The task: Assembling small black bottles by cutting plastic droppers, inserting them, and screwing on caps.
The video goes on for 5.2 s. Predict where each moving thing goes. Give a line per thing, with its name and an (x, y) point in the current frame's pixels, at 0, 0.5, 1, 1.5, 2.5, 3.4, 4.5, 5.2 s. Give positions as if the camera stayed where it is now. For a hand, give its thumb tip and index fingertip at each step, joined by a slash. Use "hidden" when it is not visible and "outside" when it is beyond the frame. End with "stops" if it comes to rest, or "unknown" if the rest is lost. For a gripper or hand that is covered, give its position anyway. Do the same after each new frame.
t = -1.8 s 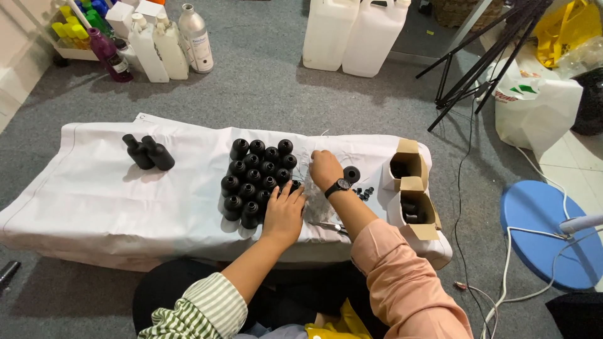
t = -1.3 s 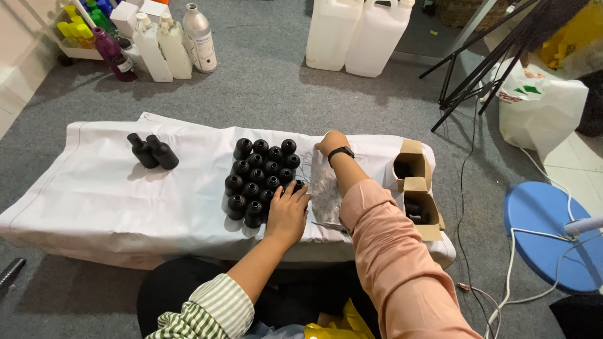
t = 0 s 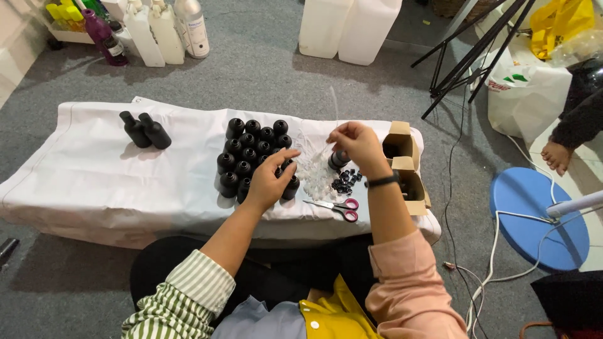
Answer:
scissors with black and pink handles: (335, 207) (335, 207) (335, 209) (351, 212) (376, 154) (368, 154) (305, 191) (302, 187)
clear plastic dropper with thin tube: (335, 121) (295, 157) (277, 150) (282, 182) (292, 207) (295, 181) (281, 206) (281, 205)
left hand: (295, 166)/(300, 154) (294, 154)/(294, 149) (286, 153)/(289, 144) (294, 163)/(305, 154) (304, 186)/(309, 178) (301, 167)/(301, 162) (295, 171)/(296, 167) (295, 171)/(295, 168)
right hand: (334, 134)/(334, 135) (322, 179)/(322, 176) (352, 209)/(350, 204) (363, 219)/(365, 214) (325, 161)/(348, 151) (330, 171)/(341, 165) (292, 212)/(301, 204) (288, 211)/(302, 204)

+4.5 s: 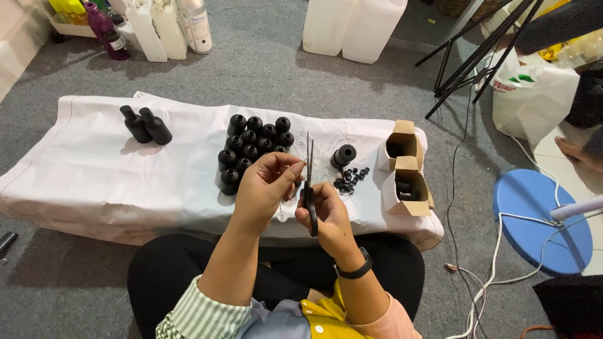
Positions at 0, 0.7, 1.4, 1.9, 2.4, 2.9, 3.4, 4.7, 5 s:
scissors with black and pink handles: (309, 186) (306, 183) (345, 150) (358, 150) (339, 160) (318, 182) (315, 189) (328, 169) (305, 193)
clear plastic dropper with thin tube: (285, 202) (284, 200) (303, 179) (299, 201) (292, 203) (294, 176) (287, 188) (277, 209) (277, 216)
left hand: (300, 167)/(300, 163) (299, 166)/(299, 163) (299, 180)/(300, 179) (296, 206)/(297, 199) (294, 187)/(292, 183) (304, 190)/(299, 188) (285, 165)/(279, 164) (291, 179)/(292, 177) (291, 176)/(292, 173)
right hand: (295, 208)/(304, 199) (292, 207)/(305, 200) (309, 165)/(322, 161) (323, 162)/(336, 157) (309, 186)/(324, 173) (293, 205)/(309, 188) (290, 214)/(306, 200) (308, 187)/(310, 184) (286, 223)/(297, 203)

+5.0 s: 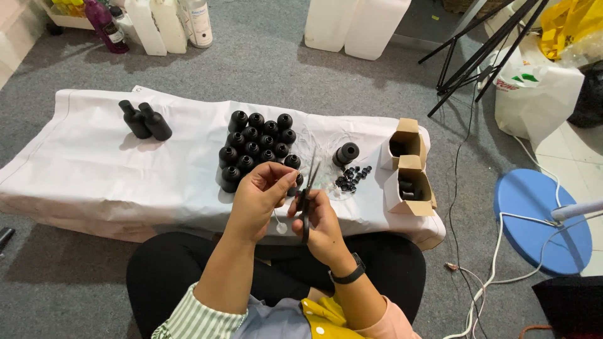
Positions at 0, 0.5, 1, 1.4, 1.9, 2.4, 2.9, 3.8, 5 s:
scissors with black and pink handles: (307, 192) (304, 193) (307, 194) (304, 194) (303, 195) (303, 197) (302, 197) (302, 197) (332, 206)
clear plastic dropper with thin tube: (279, 216) (280, 218) (282, 219) (284, 220) (285, 220) (285, 219) (285, 219) (285, 220) (267, 203)
left hand: (294, 175)/(294, 172) (296, 179)/(296, 175) (300, 181)/(299, 178) (300, 183)/(299, 179) (299, 184)/(299, 183) (301, 186)/(298, 185) (301, 187)/(298, 186) (303, 184)/(298, 185) (255, 163)/(257, 162)
right hand: (289, 223)/(299, 202) (285, 222)/(301, 207) (287, 218)/(304, 209) (286, 219)/(303, 211) (286, 219)/(304, 213) (286, 218)/(304, 214) (286, 218)/(303, 215) (285, 217)/(303, 216) (352, 208)/(348, 208)

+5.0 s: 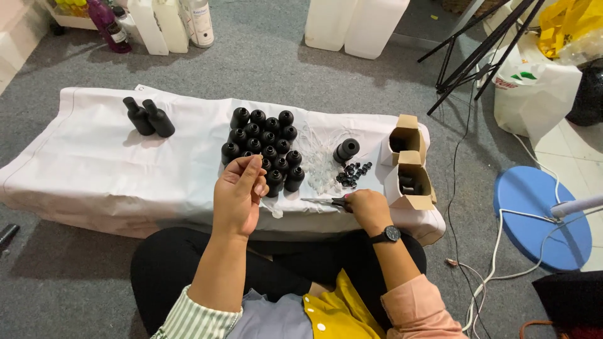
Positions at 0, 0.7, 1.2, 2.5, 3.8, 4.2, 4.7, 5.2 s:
clear plastic dropper with thin tube: (269, 200) (299, 229) (355, 182) (307, 164) (385, 181) (371, 180) (366, 177) (350, 170)
small black bottle: (294, 179) (294, 179) (294, 179) (299, 175) (280, 180) (281, 181) stops
left hand: (256, 160)/(258, 159) (269, 175)/(274, 177) (265, 179)/(262, 175) (276, 187)/(270, 172) (296, 197)/(282, 171) (296, 197)/(283, 172) stops
right hand: (353, 205)/(349, 205) (291, 224)/(299, 199) (348, 181)/(346, 176) (298, 186)/(304, 166) (383, 174)/(384, 170) (368, 175)/(370, 173) (363, 174)/(365, 172) (338, 170)/(345, 162)

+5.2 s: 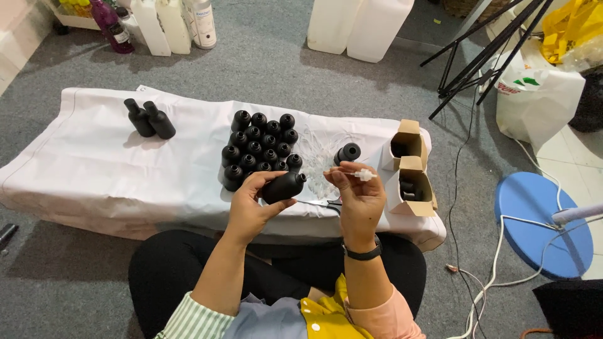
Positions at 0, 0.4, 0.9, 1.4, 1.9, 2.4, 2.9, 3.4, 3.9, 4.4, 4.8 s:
clear plastic dropper with thin tube: (350, 173) (340, 175) (339, 177) (338, 176) (337, 166) (332, 160) (327, 158) (331, 170) (324, 174) (318, 186) (324, 182)
small black bottle: (283, 187) (281, 188) (279, 188) (279, 192) (286, 194) (289, 195) (289, 197) (287, 197) (286, 200) stops
left hand: (298, 204)/(286, 177) (296, 205)/(283, 178) (293, 206)/(282, 177) (292, 210)/(283, 180) (298, 215)/(290, 185) (297, 211)/(292, 193) (295, 215)/(289, 194) (295, 215)/(289, 193) (295, 218)/(289, 193) stops
right hand: (337, 173)/(345, 165) (330, 172)/(338, 161) (328, 176)/(328, 177) (327, 178)/(334, 169) (329, 169)/(329, 164) (320, 162)/(321, 160) (317, 165)/(321, 165) (315, 177)/(324, 178) (307, 184)/(315, 186) (309, 184)/(308, 189) (311, 184)/(318, 175)

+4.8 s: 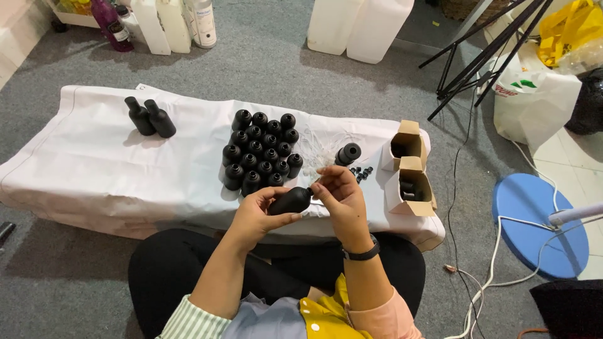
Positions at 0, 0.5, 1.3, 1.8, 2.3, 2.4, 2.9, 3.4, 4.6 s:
right hand: (314, 183)/(320, 174) (314, 187)/(324, 187) (321, 183)/(316, 188) (310, 190)/(307, 186) (324, 184)/(320, 183) (322, 185)/(326, 180) (335, 182)/(325, 188) (327, 186)/(336, 176) (313, 191)/(322, 177)

